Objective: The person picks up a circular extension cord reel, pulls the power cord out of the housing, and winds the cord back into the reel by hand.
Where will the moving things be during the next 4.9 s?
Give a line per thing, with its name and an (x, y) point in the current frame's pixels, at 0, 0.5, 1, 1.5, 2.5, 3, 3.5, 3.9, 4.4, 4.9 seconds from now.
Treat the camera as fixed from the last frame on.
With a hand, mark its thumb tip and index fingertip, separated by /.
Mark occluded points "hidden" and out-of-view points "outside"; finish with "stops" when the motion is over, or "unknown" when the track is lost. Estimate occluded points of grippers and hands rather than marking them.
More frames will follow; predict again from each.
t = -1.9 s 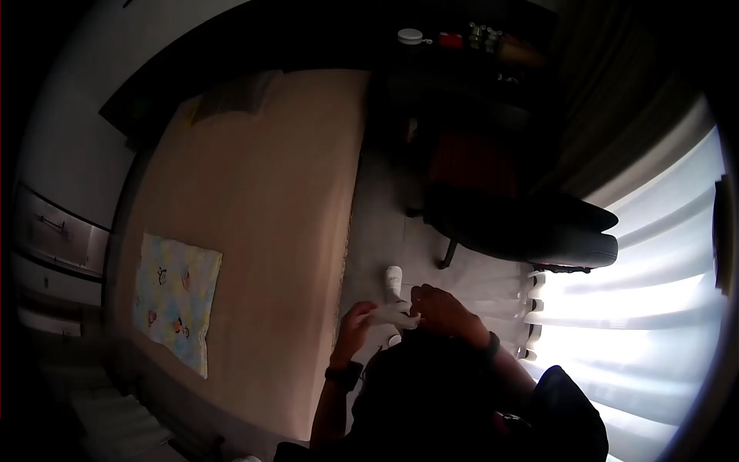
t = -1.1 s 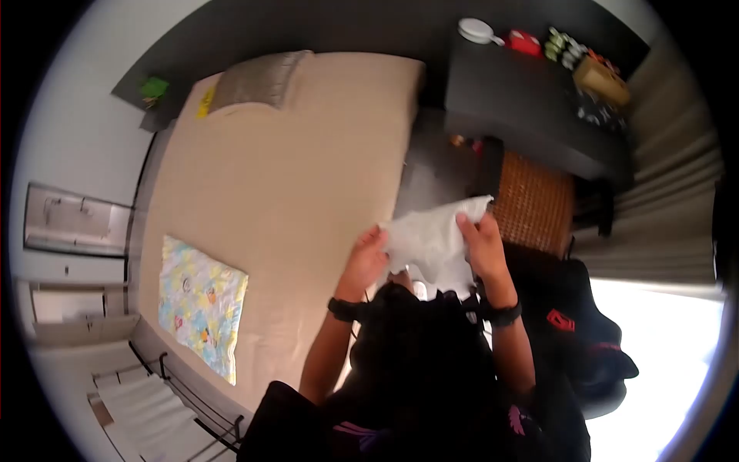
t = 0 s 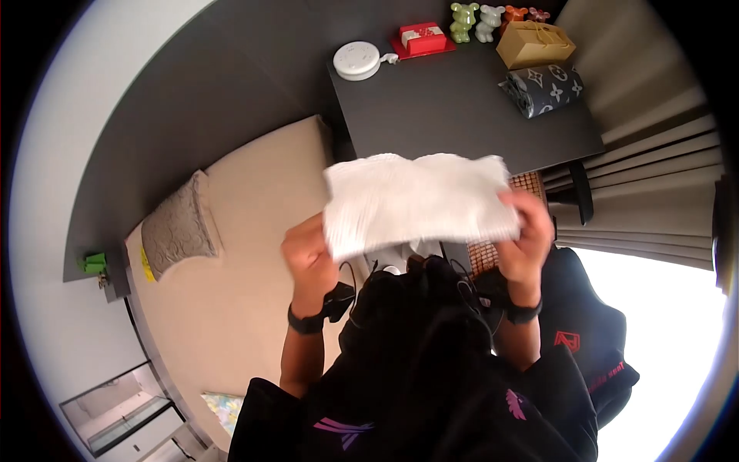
white tissue: (420, 202) (502, 98) (491, 76) (411, 61) (433, 115) (434, 125) (453, 67) stops
round white extension cord reel: (357, 60) (357, 60) (357, 60) (357, 60) (363, 54) (363, 59) (392, 50) (413, 59) (417, 76) (440, 62)
left hand: (346, 233)/(346, 216) (397, 122)/(414, 126) (428, 90)/(426, 89) (403, 68)/(401, 58) (381, 70)/(361, 41) (379, 69)/(364, 42) (382, 44)/(394, 35) (401, 55)/(420, 37) (399, 44)/(428, 76) (380, 88)/(422, 57)
right hand: (486, 218)/(495, 186) (530, 142)/(537, 112) (524, 134)/(520, 109) (445, 118)/(452, 118) (457, 141)/(455, 134) (446, 141)/(444, 135) (430, 61)/(449, 65) (402, 81)/(447, 51) (393, 121)/(449, 42) (408, 85)/(496, 48)

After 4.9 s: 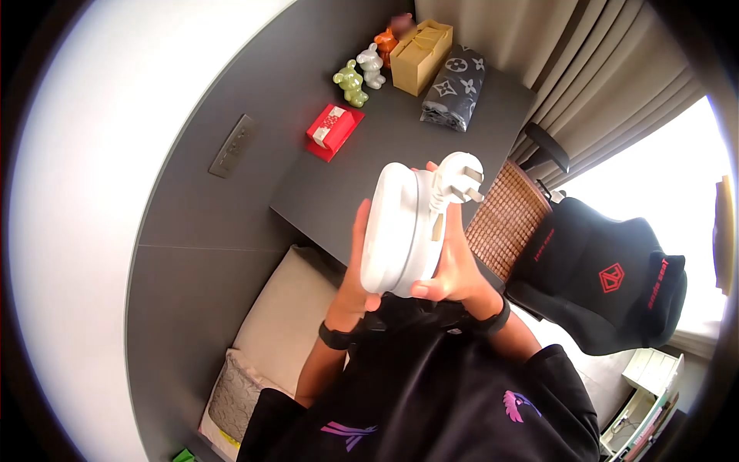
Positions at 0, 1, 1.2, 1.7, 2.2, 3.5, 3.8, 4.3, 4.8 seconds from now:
round white extension cord reel: (402, 230) (363, 223) (364, 223) (380, 214) (393, 199) (422, 294) (428, 301) (437, 302) (438, 295)
left hand: (379, 304)/(368, 202) (302, 264)/(344, 198) (305, 267)/(344, 197) (341, 265)/(347, 195) (389, 263)/(339, 194) (419, 348)/(408, 248) (420, 358)/(415, 257) (430, 346)/(414, 243) (419, 367)/(427, 245)
right hand: (403, 297)/(434, 166) (423, 177)/(423, 179) (426, 172)/(430, 169) (456, 148)/(449, 161) (448, 138)/(424, 148) (433, 232)/(413, 248) (440, 237)/(427, 253) (460, 219)/(450, 244) (448, 272)/(444, 257)

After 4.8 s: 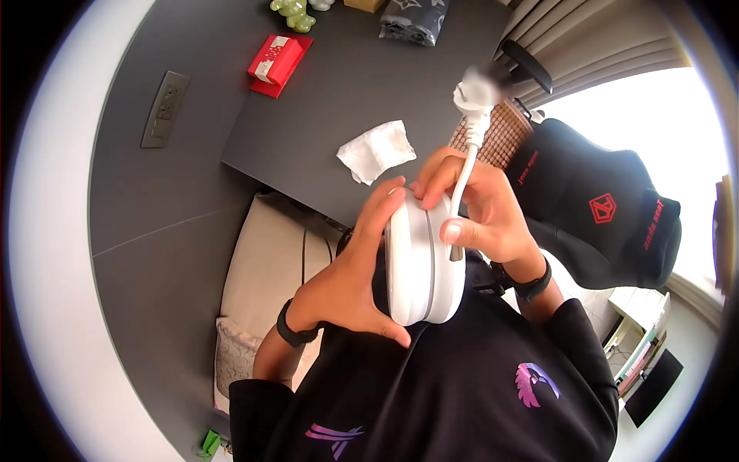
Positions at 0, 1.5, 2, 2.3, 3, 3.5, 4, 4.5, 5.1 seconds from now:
round white extension cord reel: (425, 256) (442, 270) (434, 263) (434, 268) (441, 271) (434, 270) (438, 286) (443, 293) (435, 273)
left hand: (410, 344)/(403, 191) (416, 320)/(406, 191) (400, 351)/(411, 183) (407, 342)/(427, 198) (414, 347)/(424, 194) (414, 165)/(461, 197) (439, 240)/(463, 226) (453, 245)/(472, 228) (438, 208)/(460, 210)
right hand: (439, 233)/(430, 206) (505, 189)/(487, 190) (449, 265)/(449, 216) (482, 202)/(464, 202) (493, 202)/(475, 203) (489, 203)/(473, 204) (508, 218)/(497, 217) (558, 224)/(537, 210) (532, 215)/(542, 216)

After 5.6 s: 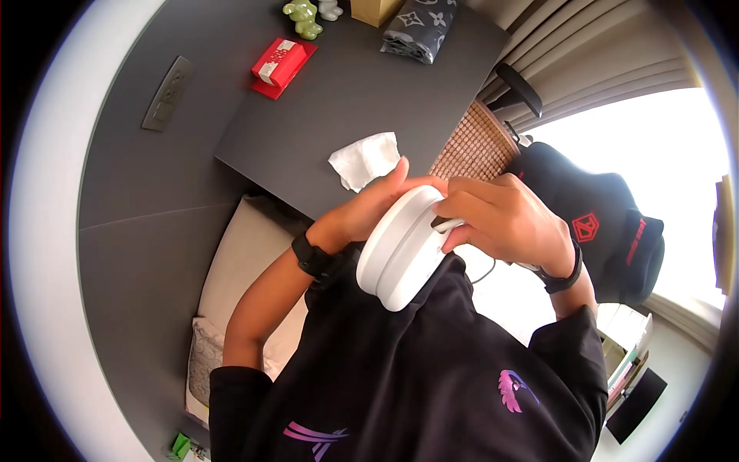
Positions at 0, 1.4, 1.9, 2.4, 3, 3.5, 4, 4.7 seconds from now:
round white extension cord reel: (404, 247) (269, 109) (297, 119) (303, 124) (300, 118) (287, 125) (284, 137) (285, 154)
left hand: (401, 153)/(454, 192) (279, 135)/(228, 113) (277, 129)/(265, 109) (272, 126)/(282, 107) (289, 119)/(263, 102) (285, 136)/(238, 109) (287, 153)/(235, 116) (307, 217)/(234, 88)
right hand: (447, 241)/(454, 217) (292, 140)/(301, 126) (300, 161)/(314, 162) (304, 163)/(315, 169) (327, 168)/(332, 174) (334, 156)/(336, 132) (318, 143)/(330, 130) (301, 179)/(294, 75)

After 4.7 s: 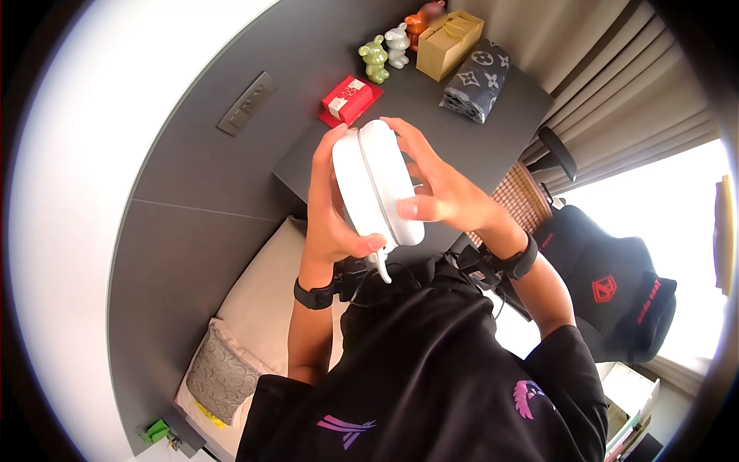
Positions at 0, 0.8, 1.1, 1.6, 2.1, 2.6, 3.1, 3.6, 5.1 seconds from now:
round white extension cord reel: (378, 187) (394, 218) (370, 173) (362, 145) (377, 132) (388, 164) (421, 278) (418, 278) (406, 286)
left hand: (389, 237)/(341, 124) (341, 209)/(395, 180) (349, 199)/(334, 114) (377, 175)/(300, 102) (391, 157)/(316, 88) (301, 176)/(343, 138) (360, 348)/(423, 210) (396, 354)/(412, 236) (374, 313)/(402, 243)
right hand: (394, 208)/(386, 125) (427, 271)/(383, 223) (415, 253)/(430, 156) (381, 218)/(393, 225) (403, 211)/(417, 224) (432, 205)/(450, 212) (443, 263)/(475, 257) (434, 275)/(456, 261) (406, 298)/(427, 264)

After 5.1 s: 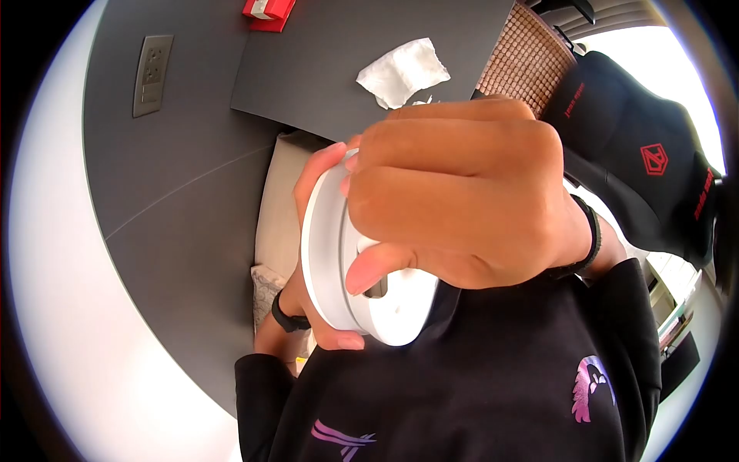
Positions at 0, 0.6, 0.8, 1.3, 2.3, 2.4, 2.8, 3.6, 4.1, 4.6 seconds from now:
round white extension cord reel: (364, 254) (365, 242) (363, 240) (361, 235) (378, 226) (385, 228) (371, 225) (380, 218) (385, 229) (387, 237)
left hand: (329, 306)/(347, 161) (313, 326)/(340, 128) (309, 323)/(353, 125) (383, 360)/(311, 140) (409, 322)/(325, 149) (410, 323)/(329, 146) (367, 331)/(324, 131) (380, 254)/(367, 122) (393, 304)/(375, 156) (421, 318)/(382, 246)
right hand: (356, 295)/(387, 209) (346, 259)/(365, 177) (349, 225)/(360, 170) (375, 253)/(427, 188) (446, 264)/(481, 225) (449, 280)/(488, 235) (419, 274)/(461, 222) (432, 214)/(446, 182) (441, 289)/(479, 246) (437, 358)/(481, 284)

